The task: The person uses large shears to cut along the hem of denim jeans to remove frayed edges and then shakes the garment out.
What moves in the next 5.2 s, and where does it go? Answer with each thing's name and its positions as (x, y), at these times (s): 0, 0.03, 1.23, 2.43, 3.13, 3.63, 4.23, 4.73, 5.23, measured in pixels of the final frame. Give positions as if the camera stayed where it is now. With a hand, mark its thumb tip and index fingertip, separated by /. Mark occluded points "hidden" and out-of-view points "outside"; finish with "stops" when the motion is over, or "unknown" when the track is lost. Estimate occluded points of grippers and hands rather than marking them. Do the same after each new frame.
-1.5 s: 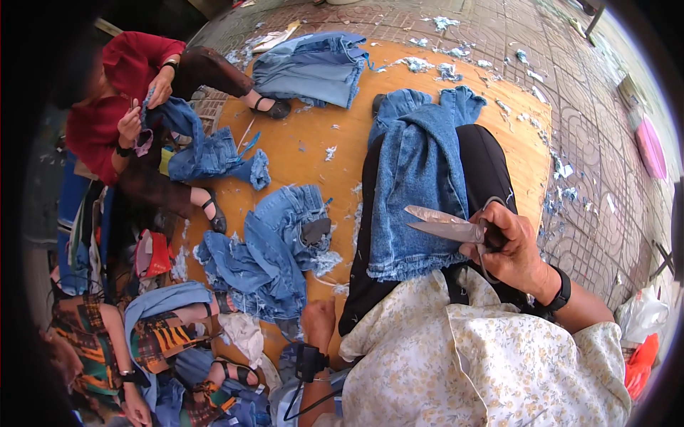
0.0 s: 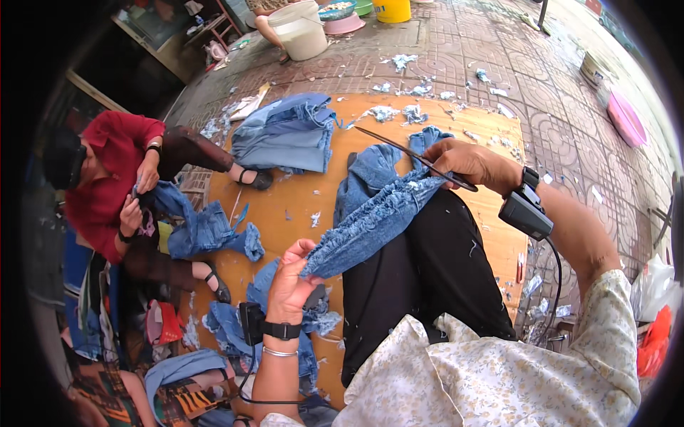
large metal shears: (419, 159) (419, 160) (513, 170) (492, 188) (519, 228) (443, 261) (469, 249) (471, 271) (478, 260)
blue denim jeans with frayed edge: (376, 203) (377, 202) (389, 215) (391, 224) (389, 235) (389, 230) (395, 228) (391, 228) (390, 231)
left hand: (312, 257)/(312, 248) (312, 255)/(313, 248) (414, 265)/(409, 259) (406, 278)/(423, 265) (395, 310)/(402, 304) (433, 276)/(435, 285) (418, 287)/(426, 276) (425, 291)/(423, 281) (427, 289)/(425, 283)
right hand: (434, 173)/(430, 178) (433, 174)/(429, 180) (475, 232)/(493, 216) (480, 245)/(487, 233) (514, 248)/(520, 245) (448, 285)/(456, 276) (459, 279)/(473, 273) (465, 283)/(470, 271) (460, 280)/(466, 269)

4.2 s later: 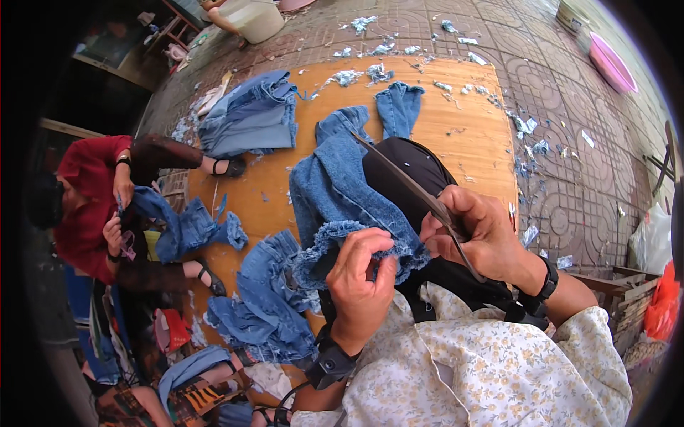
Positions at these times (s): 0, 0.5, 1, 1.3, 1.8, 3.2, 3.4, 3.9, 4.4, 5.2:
large metal shears: (433, 205) (436, 230) (443, 217) (399, 266) (422, 224) (410, 230) (430, 215) (413, 289) (436, 219) (414, 223)
blue denim jeans with frayed edge: (344, 192) (337, 193) (339, 197) (336, 198) (335, 199) stops
left hand: (383, 254)/(389, 241) (392, 259)/(385, 247) (391, 256)/(386, 250) (387, 259)/(382, 252) (389, 266)/(383, 256) (396, 278)/(387, 270) (396, 272)/(388, 266) (400, 271)/(390, 266) (400, 272)/(399, 262) (357, 274)/(348, 264)
right hand: (425, 241)/(442, 232) (432, 245)/(432, 231) (427, 243)/(428, 229) (422, 256)/(417, 242) (424, 247)/(425, 232) (410, 262)/(416, 252) (420, 246)/(424, 236) (428, 267)/(417, 258) (419, 260)/(422, 246) (417, 252)/(418, 239)

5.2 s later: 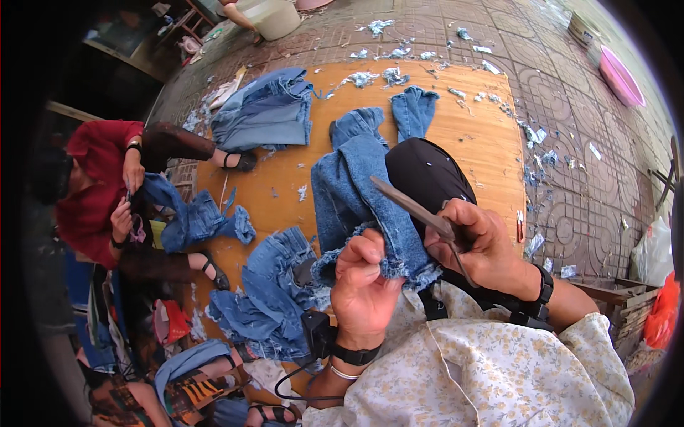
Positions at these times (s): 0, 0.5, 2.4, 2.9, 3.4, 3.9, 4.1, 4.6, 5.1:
large metal shears: (434, 221) (435, 233) (489, 136) (460, 127) (431, 133) (422, 125) (474, 119) (423, 219) (437, 154)
blue denim jeans with frayed edge: (358, 197) (355, 201) (361, 189) (363, 182) (356, 186) (343, 184) stops
left hand: (379, 267)/(370, 257) (377, 287)/(357, 263) (297, 230)/(292, 219) (287, 241)/(290, 227) (271, 226)/(264, 213) (391, 224)/(377, 204) (389, 232)/(378, 217) (401, 236)/(390, 226) (399, 239)/(395, 236)
right hand: (435, 250)/(438, 235) (425, 271)/(436, 257) (447, 181)/(465, 171) (439, 164)/(451, 154) (415, 165)/(422, 158) (408, 160)/(417, 154) (428, 174)/(442, 156) (429, 234)/(419, 213) (419, 220)/(430, 202)

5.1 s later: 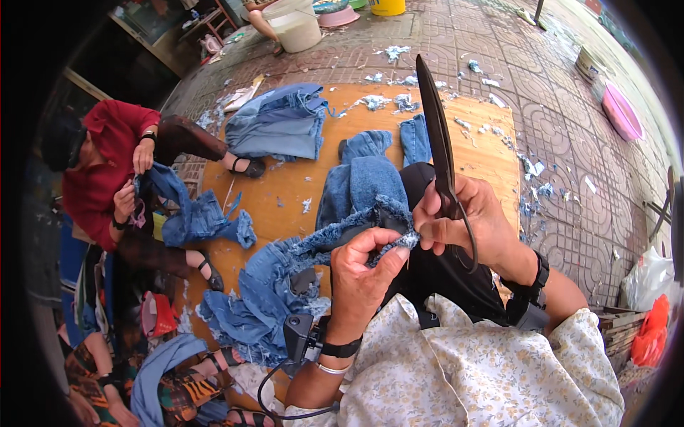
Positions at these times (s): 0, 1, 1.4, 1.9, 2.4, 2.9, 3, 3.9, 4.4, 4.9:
large metal shears: (445, 176) (430, 197) (447, 164) (521, 180) (448, 248) (456, 229) (455, 229) (424, 277) (444, 275) (495, 235)
blue denim jeans with frayed edge: (361, 197) (365, 201) (364, 201) (365, 202) (368, 204) (368, 207) (367, 208) (366, 214) stops
left hand: (404, 248)/(401, 246) (405, 253)/(405, 254) (397, 258)/(400, 256) (406, 259)/(406, 253) (416, 262)/(411, 256) (413, 272)/(413, 261) (414, 273)/(415, 263) (421, 276)/(425, 269) (419, 278)/(421, 270) (418, 277)/(419, 269)
right hand: (425, 231)/(435, 216) (425, 248)/(432, 229) (440, 224)/(444, 206) (516, 200)/(523, 193) (443, 265)/(445, 252) (436, 262)/(449, 252) (436, 261)/(450, 252) (450, 278)/(448, 261) (462, 276)/(462, 262) (469, 259)/(477, 247)

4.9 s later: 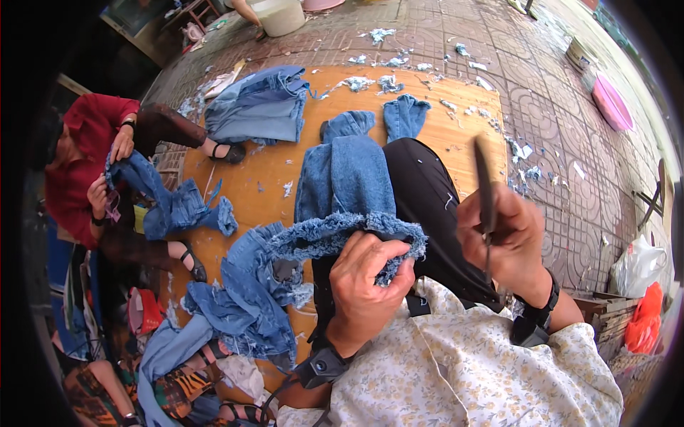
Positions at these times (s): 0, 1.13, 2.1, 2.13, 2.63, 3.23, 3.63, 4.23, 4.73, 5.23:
large metal shears: (487, 211) (415, 260) (451, 241) (454, 244) (446, 237) (428, 252) (451, 256) (478, 236) (462, 248) (456, 246)
left hand: (404, 258)/(405, 249) (408, 262)/(407, 254) (409, 257)/(403, 247) (409, 257)/(403, 247) (406, 256)/(399, 251) (410, 260)/(403, 250) (399, 250)/(390, 245) (403, 256)/(396, 245) (405, 261)/(403, 249) (402, 269)/(398, 251)
right hand: (459, 237)/(467, 224) (432, 261)/(435, 240) (441, 255)/(443, 239) (443, 255)/(445, 239) (445, 254)/(451, 236) (436, 254)/(437, 237) (445, 255)/(450, 234) (469, 285)/(489, 234) (460, 286)/(485, 233) (458, 278)/(486, 230)

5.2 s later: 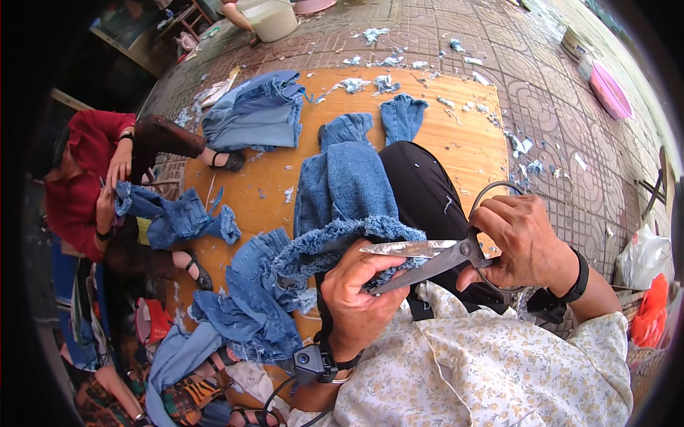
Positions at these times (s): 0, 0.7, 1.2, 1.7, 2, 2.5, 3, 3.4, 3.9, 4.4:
large metal shears: (457, 251) (463, 250) (506, 194) (450, 215) (497, 199) (507, 191) (461, 234) (436, 242) (431, 233) (424, 258)
left hand: (402, 276)/(398, 259) (405, 272)/(397, 258) (397, 265)/(390, 255) (410, 265)/(401, 261) (408, 270)/(405, 264) (390, 249)/(397, 270) (400, 265)/(401, 281) (399, 270)/(402, 280) (408, 272)/(407, 283) (403, 270)/(404, 281)
right hand: (460, 283)/(487, 233) (468, 278)/(496, 237) (499, 230)/(501, 227) (420, 249)/(437, 237) (446, 251)/(461, 232) (457, 237)/(469, 222) (434, 266)/(446, 253) (437, 271)/(447, 255) (441, 267)/(448, 255) (435, 271)/(445, 262)

